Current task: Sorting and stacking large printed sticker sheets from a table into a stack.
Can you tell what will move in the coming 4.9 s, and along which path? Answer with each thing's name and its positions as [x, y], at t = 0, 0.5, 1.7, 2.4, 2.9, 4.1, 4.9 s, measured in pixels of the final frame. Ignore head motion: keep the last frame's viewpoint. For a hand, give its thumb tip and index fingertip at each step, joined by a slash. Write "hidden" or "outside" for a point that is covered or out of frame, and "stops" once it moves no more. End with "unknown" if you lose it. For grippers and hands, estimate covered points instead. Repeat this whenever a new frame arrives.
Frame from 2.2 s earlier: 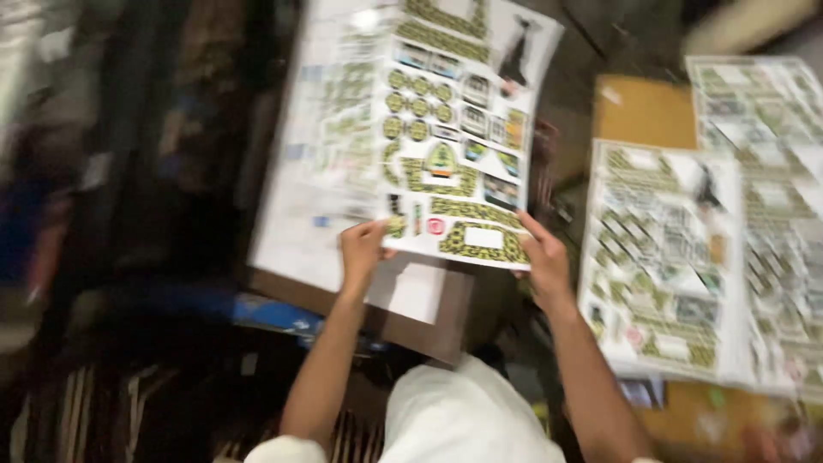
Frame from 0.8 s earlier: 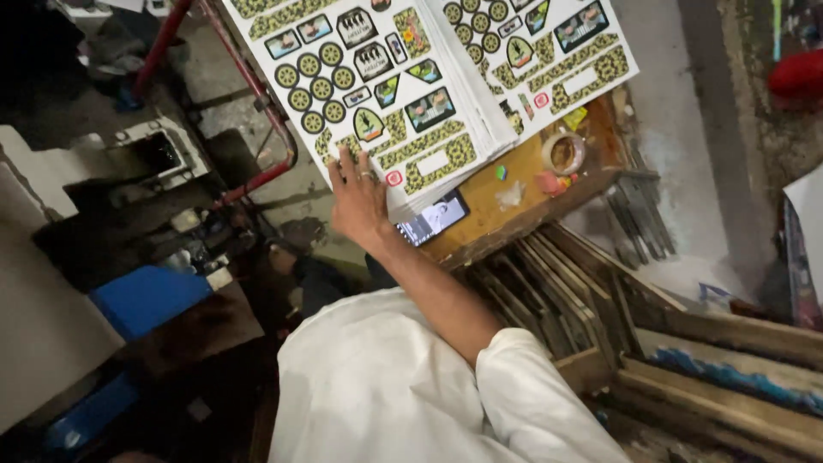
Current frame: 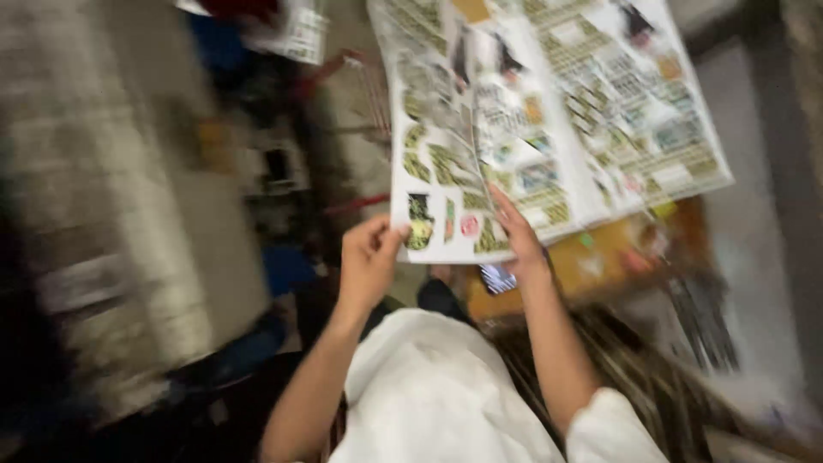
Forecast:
camouflage sticker sheet: [444, 129] [210, 165] hidden hidden outside hidden hidden
camouflage sticker sheet: [514, 129] [514, 129] [489, 96] [400, 113] [238, 122] hidden hidden
camouflage sticker sheet: hidden hidden hidden [517, 143] [517, 143] [467, 89] [364, 88]
left hand: [397, 226]/[402, 215] [194, 240]/[199, 247] [430, 232]/[435, 233] [367, 213]/[368, 202] [194, 226]/[200, 231] [414, 250]/[416, 255] [327, 201]/[333, 196]
right hand: [496, 215]/[493, 189] [317, 205]/[312, 175] [442, 206]/[444, 205] [469, 205]/[463, 182] [320, 197]/[311, 166] [417, 203]/[421, 184] [431, 184]/[422, 163]

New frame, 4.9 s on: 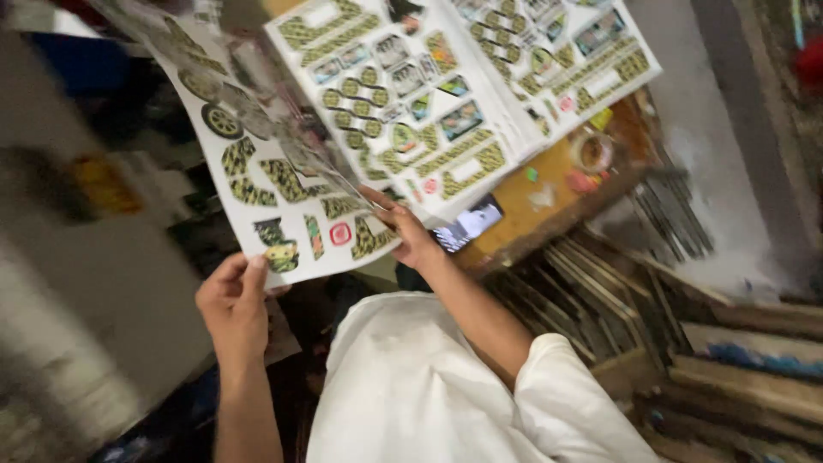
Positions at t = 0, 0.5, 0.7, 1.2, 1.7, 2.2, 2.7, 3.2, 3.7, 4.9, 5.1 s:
camouflage sticker sheet: [270, 135] [117, 207] [87, 212] hidden hidden hidden outside outside hidden hidden hidden
camouflage sticker sheet: [392, 105] [392, 105] [392, 105] [392, 105] [373, 107] [349, 110] [149, 158] [50, 225] hidden hidden outside
camouflage sticker sheet: hidden hidden hidden hidden hidden hidden [389, 153] [389, 153] [389, 153] [304, 129] [194, 144]
left hand: [262, 260]/[270, 251] [122, 306]/[129, 304] [105, 317]/[115, 322] [203, 358]/[211, 350] [362, 265]/[367, 264] [334, 205]/[333, 191] [165, 303]/[183, 299] [30, 361]/[38, 361] [245, 338]/[247, 327] [287, 238]/[287, 223] [192, 282]/[208, 279]
right hand: [380, 208]/[367, 187] [248, 247]/[240, 212] [237, 254]/[223, 224] [370, 216]/[375, 178] [366, 221]/[369, 221] [435, 179]/[444, 154] [318, 212]/[304, 187] [205, 263]/[190, 238] [368, 227]/[374, 186] [390, 208]/[383, 188] [346, 204]/[331, 183]

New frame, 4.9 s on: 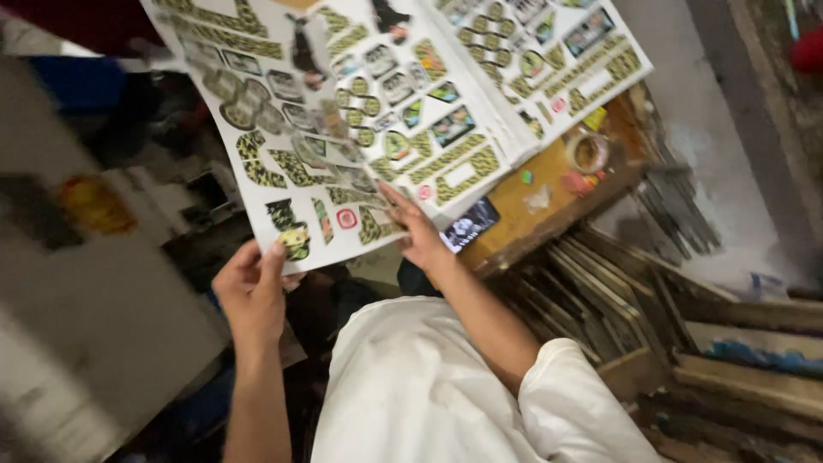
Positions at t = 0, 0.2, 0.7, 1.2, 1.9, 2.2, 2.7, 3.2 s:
camouflage sticker sheet: [289, 129] [164, 148] outside hidden hidden hidden outside outside
camouflage sticker sheet: [405, 105] [405, 105] [405, 105] [405, 105] [364, 101] [362, 118] [215, 135] [67, 204]
left hand: [277, 246]/[278, 230] [177, 294]/[195, 290] [66, 315]/[69, 319] [151, 375]/[162, 362] [345, 232]/[353, 235] [355, 209]/[357, 196] [209, 294]/[228, 288] [105, 300]/[111, 309]
right hand: [391, 209]/[384, 187] [343, 206]/[327, 183] [193, 261]/[173, 237] [343, 225]/[347, 188] [355, 213]/[360, 215] [438, 180]/[446, 157] [367, 194]/[348, 179] [208, 248]/[193, 215]

